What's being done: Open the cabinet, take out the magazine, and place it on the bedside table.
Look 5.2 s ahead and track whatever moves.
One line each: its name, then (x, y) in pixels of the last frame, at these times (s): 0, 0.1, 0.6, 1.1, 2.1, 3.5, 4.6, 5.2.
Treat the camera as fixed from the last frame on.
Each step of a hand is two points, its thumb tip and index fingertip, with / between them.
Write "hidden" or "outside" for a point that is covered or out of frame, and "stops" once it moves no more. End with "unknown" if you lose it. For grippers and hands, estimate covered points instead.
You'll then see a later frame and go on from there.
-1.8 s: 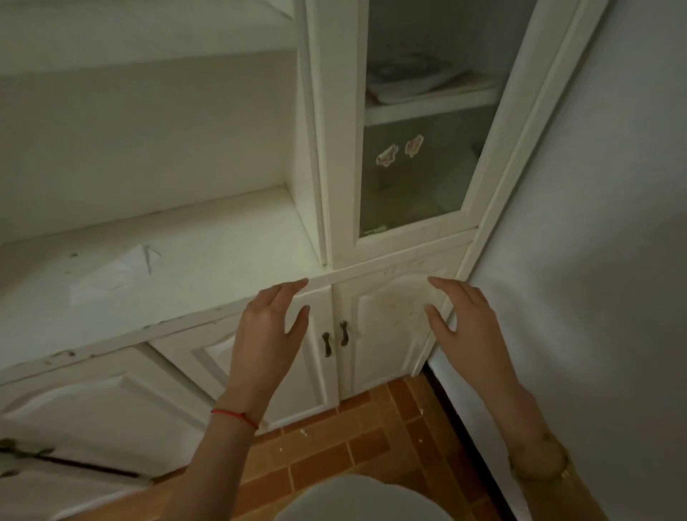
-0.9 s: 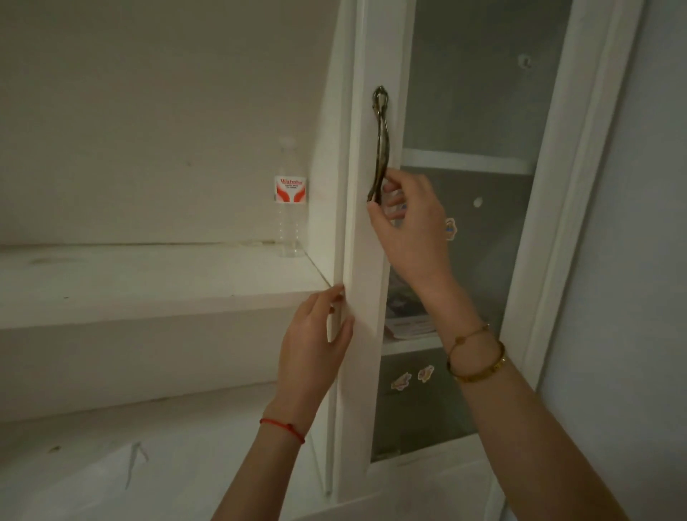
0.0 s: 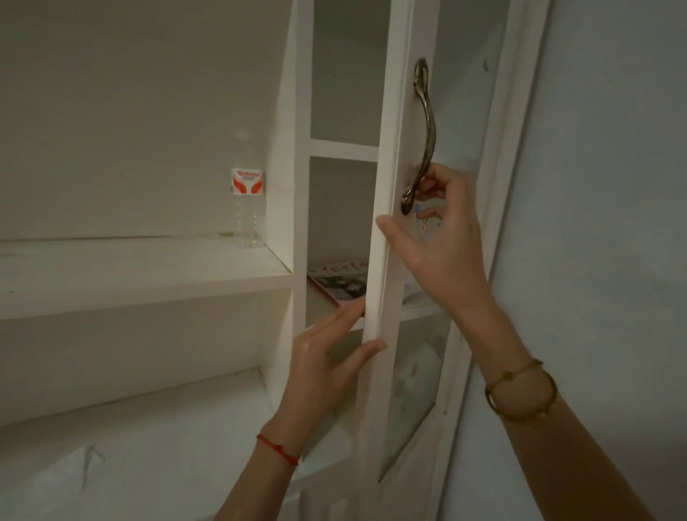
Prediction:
white glass-paned cabinet door: (442, 204) (449, 219) (521, 231) (581, 247) (607, 233) (526, 335) stops
magazine with red title: (346, 281) (346, 281) (346, 281) (346, 281) (346, 281) (346, 281) (385, 311) (386, 334)
left hand: (385, 341)/(370, 292) (405, 353)/(387, 300) (518, 398)/(498, 332) (670, 416)/(624, 345) outside (354, 299)/(343, 285) (368, 357)/(351, 333) (377, 401)/(362, 365)
right hand: (381, 217)/(417, 173) (398, 228)/(443, 170) (526, 261)/(589, 193) outside outside (418, 277)/(422, 268) (437, 343)/(436, 326) (441, 377)/(437, 356)

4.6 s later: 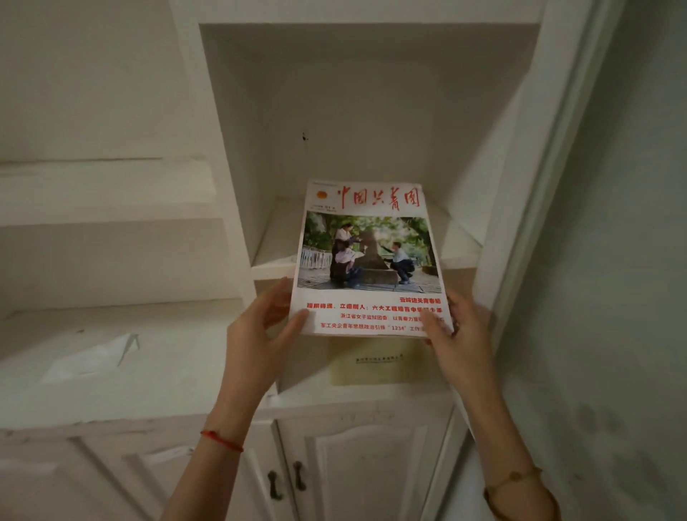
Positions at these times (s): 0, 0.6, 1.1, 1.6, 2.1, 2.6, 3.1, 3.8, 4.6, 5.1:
magazine with red title: (368, 258) (367, 288) (363, 319) (346, 393) outside outside hidden hidden hidden hidden
left hand: (305, 312)/(294, 280) (312, 365)/(307, 320) (305, 405)/(295, 352) outside/(265, 446) outside unknown
right hand: (422, 311)/(432, 288) (419, 355)/(427, 326) (419, 394)/(429, 359) (417, 485)/(427, 436) outside outside unknown

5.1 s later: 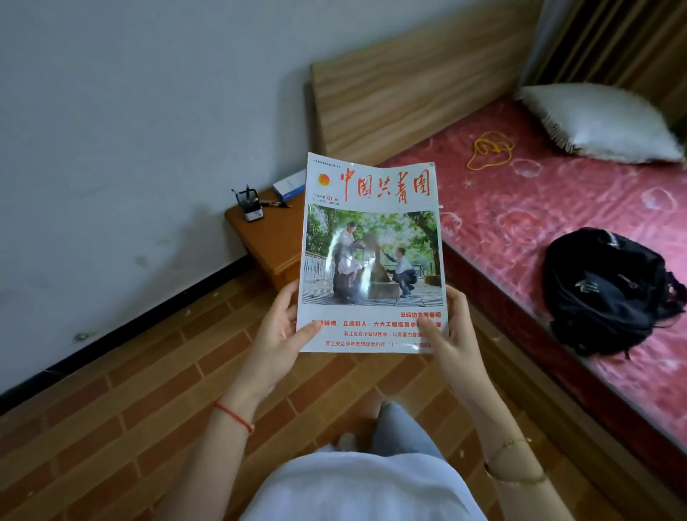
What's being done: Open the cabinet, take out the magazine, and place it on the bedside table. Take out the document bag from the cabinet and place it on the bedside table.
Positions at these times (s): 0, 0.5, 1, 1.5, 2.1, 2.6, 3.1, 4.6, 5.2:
magazine with red title: (371, 256) (353, 166) (339, 150) (329, 197) (325, 211) (322, 211) (323, 211) (325, 186) (325, 186)
left hand: (319, 326)/(306, 280) (330, 209)/(313, 184) (334, 172)/(313, 170) (329, 215)/(317, 212) (327, 229)/(314, 226) (321, 229)/(305, 224) (321, 230)/(306, 226) (300, 171)/(283, 161) (283, 324)/(255, 330)
right hand: (420, 318)/(430, 292) (394, 189)/(397, 175) (374, 154)/(372, 144) (357, 191)/(353, 182) (352, 208)/(350, 203) (349, 211)/(349, 203) (350, 211)/(349, 202) (343, 128)/(334, 118) (272, 221)/(250, 217)

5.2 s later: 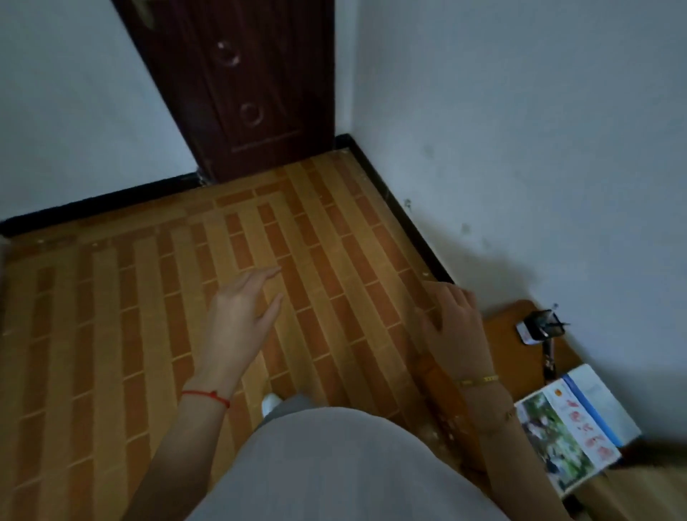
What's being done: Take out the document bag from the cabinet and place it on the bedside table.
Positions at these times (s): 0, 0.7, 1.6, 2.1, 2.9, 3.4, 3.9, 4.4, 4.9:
left hand: (279, 299)/(277, 272) (7, 261)/outside outside outside outside outside outside outside outside
right hand: (422, 313)/(426, 287) (174, 214)/(172, 195) outside outside outside outside outside outside outside

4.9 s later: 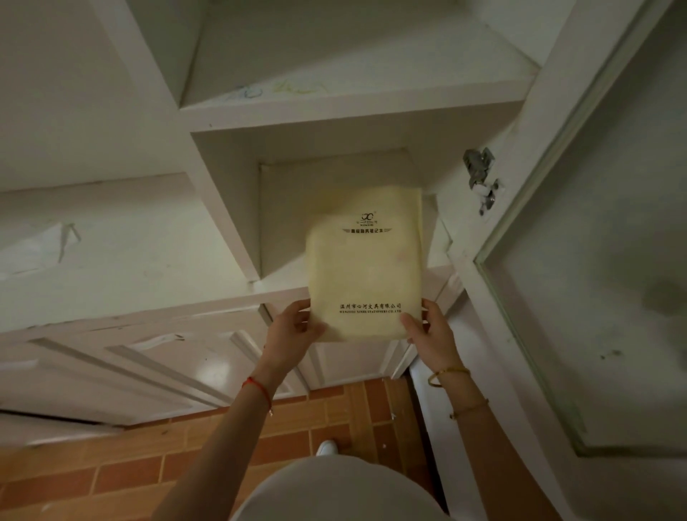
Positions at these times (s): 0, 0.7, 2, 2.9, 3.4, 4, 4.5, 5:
pale yellow document bag: (365, 265) (358, 276) outside hidden hidden hidden hidden hidden
left hand: (322, 325)/(316, 304) (306, 361)/(303, 331) outside unknown
right hand: (401, 314)/(410, 299) (395, 344)/(404, 322) outside outside unknown

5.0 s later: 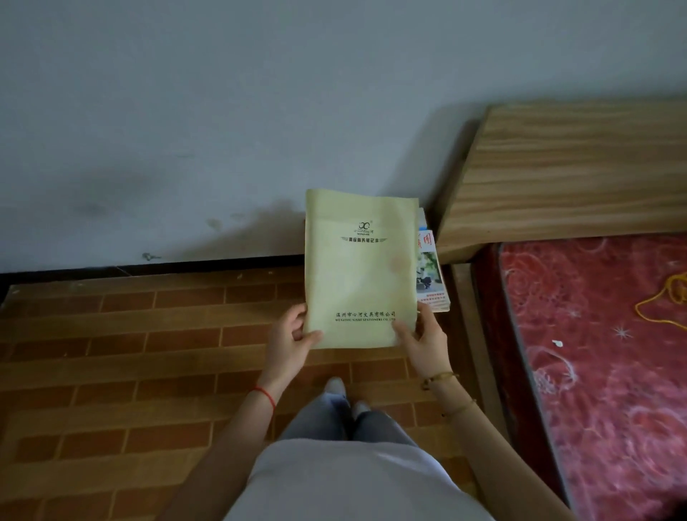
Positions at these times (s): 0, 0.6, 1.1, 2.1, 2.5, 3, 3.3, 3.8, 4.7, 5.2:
pale yellow document bag: (361, 271) (345, 265) (342, 276) (345, 269) stops
left hand: (319, 334)/(304, 305) (323, 302)/(312, 289) (322, 310)/(314, 301) (325, 299)/(316, 288) (323, 299)/(317, 289) (323, 298)/(316, 289) (323, 298)/(317, 289) (318, 286)/(311, 276) (325, 279)/(321, 255) (378, 285)/(383, 260)
right hand: (396, 322)/(406, 306) (370, 292)/(375, 283) (364, 299)/(369, 292) (370, 294)/(375, 284) (371, 295)/(374, 284) (371, 295)/(374, 284) (371, 295)/(374, 284) (381, 285)/(387, 274) (436, 290)/(440, 266) (495, 328)/(510, 305)

